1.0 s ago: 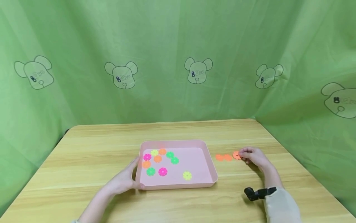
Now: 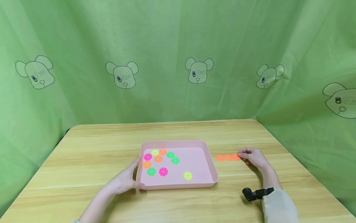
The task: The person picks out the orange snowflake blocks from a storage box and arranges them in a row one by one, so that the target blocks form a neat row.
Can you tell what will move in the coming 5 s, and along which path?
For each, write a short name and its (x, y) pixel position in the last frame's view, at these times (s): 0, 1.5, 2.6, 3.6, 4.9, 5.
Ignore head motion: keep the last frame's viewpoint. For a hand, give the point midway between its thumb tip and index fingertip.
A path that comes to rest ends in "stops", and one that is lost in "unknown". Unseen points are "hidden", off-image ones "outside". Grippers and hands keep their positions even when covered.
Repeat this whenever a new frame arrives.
right hand: (245, 153) (245, 154) (214, 135) (176, 146) (173, 153) (173, 153)

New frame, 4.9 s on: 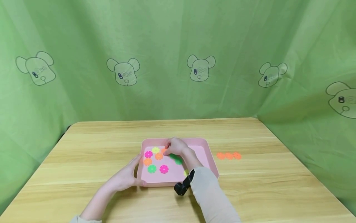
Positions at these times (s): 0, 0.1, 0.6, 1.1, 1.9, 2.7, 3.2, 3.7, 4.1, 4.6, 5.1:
orange snowflake block: (164, 151) (164, 151) (164, 151) (164, 152) (171, 146) (186, 139) (202, 138) (222, 141) (239, 145) (247, 152) (246, 154)
right hand: (174, 151) (174, 151) (175, 152) (175, 150) (182, 144) (197, 137) (213, 137) (232, 140) (248, 145) (256, 151) (256, 153)

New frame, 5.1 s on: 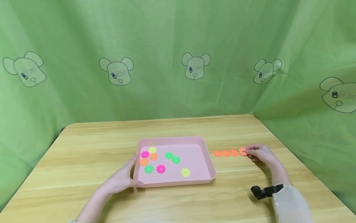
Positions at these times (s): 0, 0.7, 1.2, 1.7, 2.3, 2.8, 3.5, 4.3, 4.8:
right hand: (252, 150) (251, 150) (251, 149) (252, 148) (236, 134) (209, 129) (177, 133) (163, 147) (163, 152)

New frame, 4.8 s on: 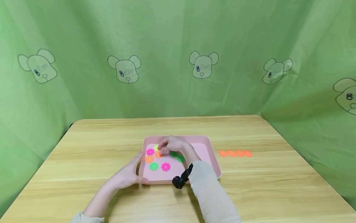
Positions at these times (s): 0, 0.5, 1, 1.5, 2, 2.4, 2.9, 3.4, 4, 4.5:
orange snowflake block: (159, 154) (159, 155) (160, 155) (161, 154) (164, 150) (174, 144) (195, 138) (223, 139) (250, 145) (257, 149)
right hand: (168, 150) (167, 154) (170, 154) (171, 152) (174, 147) (182, 142) (203, 136) (231, 137) (258, 143) (264, 147)

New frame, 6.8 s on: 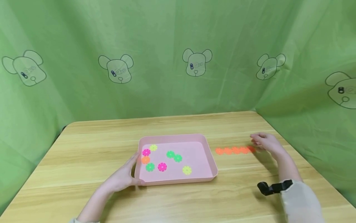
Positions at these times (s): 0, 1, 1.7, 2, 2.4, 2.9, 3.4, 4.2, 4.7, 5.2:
orange snowflake block: (145, 160) (145, 160) (145, 160) (145, 160) (145, 160) (145, 160) (144, 160) (146, 157) (145, 155) (151, 148)
right hand: (258, 135) (206, 127) (173, 137) (162, 145) (157, 150) (154, 153) (154, 158) (158, 155) (158, 151) (163, 145)

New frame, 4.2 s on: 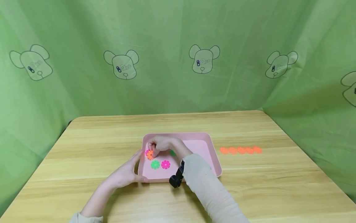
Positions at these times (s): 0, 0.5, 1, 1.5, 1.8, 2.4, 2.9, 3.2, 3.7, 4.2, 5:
orange snowflake block: (150, 155) (149, 153) (155, 146) (172, 137) (185, 134) (215, 133) (238, 134) (252, 138) (267, 146) (266, 148) hidden
right hand: (162, 153) (162, 149) (167, 143) (184, 135) (196, 133) (226, 133) (248, 136) (261, 138) (275, 145) (275, 146) unknown

